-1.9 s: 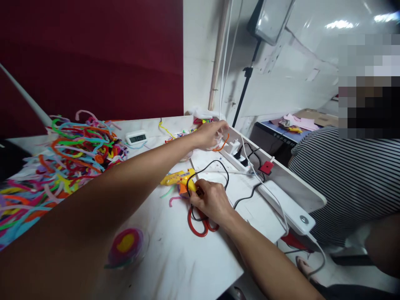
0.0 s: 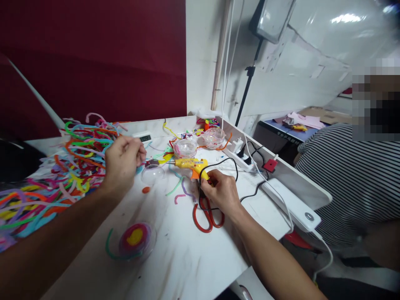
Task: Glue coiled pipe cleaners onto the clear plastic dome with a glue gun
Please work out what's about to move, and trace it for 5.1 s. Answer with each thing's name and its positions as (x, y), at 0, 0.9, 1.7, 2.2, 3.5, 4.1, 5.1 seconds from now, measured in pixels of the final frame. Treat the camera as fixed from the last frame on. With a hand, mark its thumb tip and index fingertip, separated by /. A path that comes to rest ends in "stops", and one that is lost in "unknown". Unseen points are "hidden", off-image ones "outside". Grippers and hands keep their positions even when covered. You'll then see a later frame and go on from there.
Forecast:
yellow hot glue gun: (196, 167) (196, 165) (195, 164) (195, 164) (196, 162) (199, 160) (199, 158)
left hand: (147, 143)/(147, 148) (188, 171)/(187, 174) (188, 168)/(186, 167) (186, 169)/(185, 168) (190, 165)/(188, 166) (182, 159)/(181, 160) unknown

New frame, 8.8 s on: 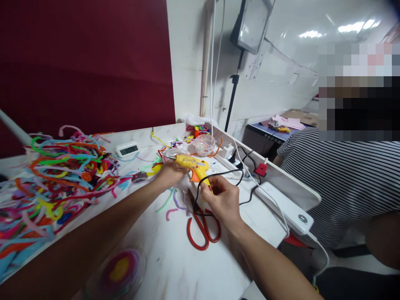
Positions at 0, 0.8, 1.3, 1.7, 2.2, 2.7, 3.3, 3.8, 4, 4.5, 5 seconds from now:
yellow hot glue gun: (197, 166) (195, 170) (196, 171) (195, 171) (196, 171) (196, 172) (197, 173) (197, 174) (196, 171) (198, 168) (199, 167)
left hand: (191, 160)/(190, 161) (178, 173)/(176, 171) (178, 171)/(176, 173) (174, 172)/(175, 173) (177, 179)/(178, 184) (188, 174)/(189, 175) (190, 174)/(189, 178) (187, 175)/(189, 178) (188, 187)/(188, 192) (190, 179)/(190, 180) (199, 170)/(198, 176)

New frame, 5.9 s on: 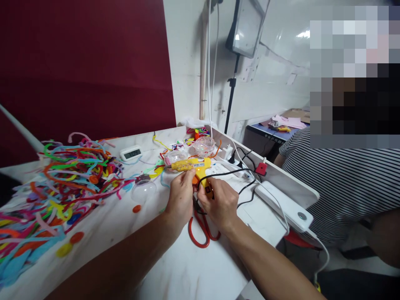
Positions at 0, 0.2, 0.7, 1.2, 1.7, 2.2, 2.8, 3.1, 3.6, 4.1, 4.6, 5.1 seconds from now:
left hand: (198, 169)/(196, 175) (198, 170)/(197, 174) (193, 176)/(192, 181) (191, 173)/(192, 171) (190, 170)/(191, 172) (192, 171)/(190, 173) (194, 171)/(193, 168) (194, 169)/(192, 171) (191, 169)/(191, 172) (194, 172)/(195, 172) (198, 171)/(196, 171) (192, 171)/(192, 173)

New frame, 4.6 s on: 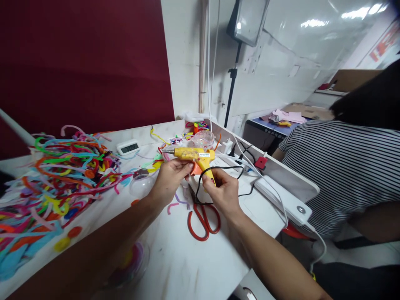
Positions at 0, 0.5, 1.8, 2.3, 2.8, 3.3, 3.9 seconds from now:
left hand: (197, 165)/(196, 165) (192, 166)/(191, 167) (192, 133)/(189, 139) (194, 155)/(193, 154) (194, 155)/(190, 160) (198, 152)/(191, 161) (187, 143)/(186, 147)

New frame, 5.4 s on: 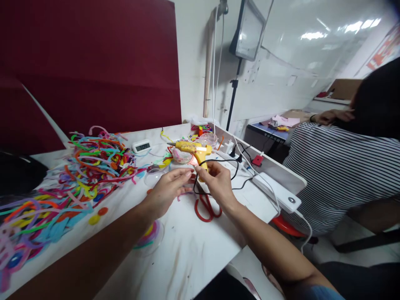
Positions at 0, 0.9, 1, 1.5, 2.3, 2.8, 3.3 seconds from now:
yellow hot glue gun: (198, 151) (181, 144) (180, 139) (176, 130) (174, 126) (177, 127) (173, 126)
red-handled scissors: (206, 206) (206, 206) (206, 206) (206, 206) (206, 206) (209, 203) (219, 194)
left hand: (193, 173)/(195, 171) (193, 165)/(186, 155) (190, 161)/(185, 153) (187, 150)/(181, 142) (186, 146)/(179, 139) (189, 148)/(182, 141) (183, 148)/(177, 140)
right hand: (197, 167)/(199, 169) (207, 182)/(202, 184) (204, 195)/(198, 198) (190, 179)/(192, 181) (221, 162)/(217, 160) (208, 198)/(208, 195) (177, 237)/(166, 221)

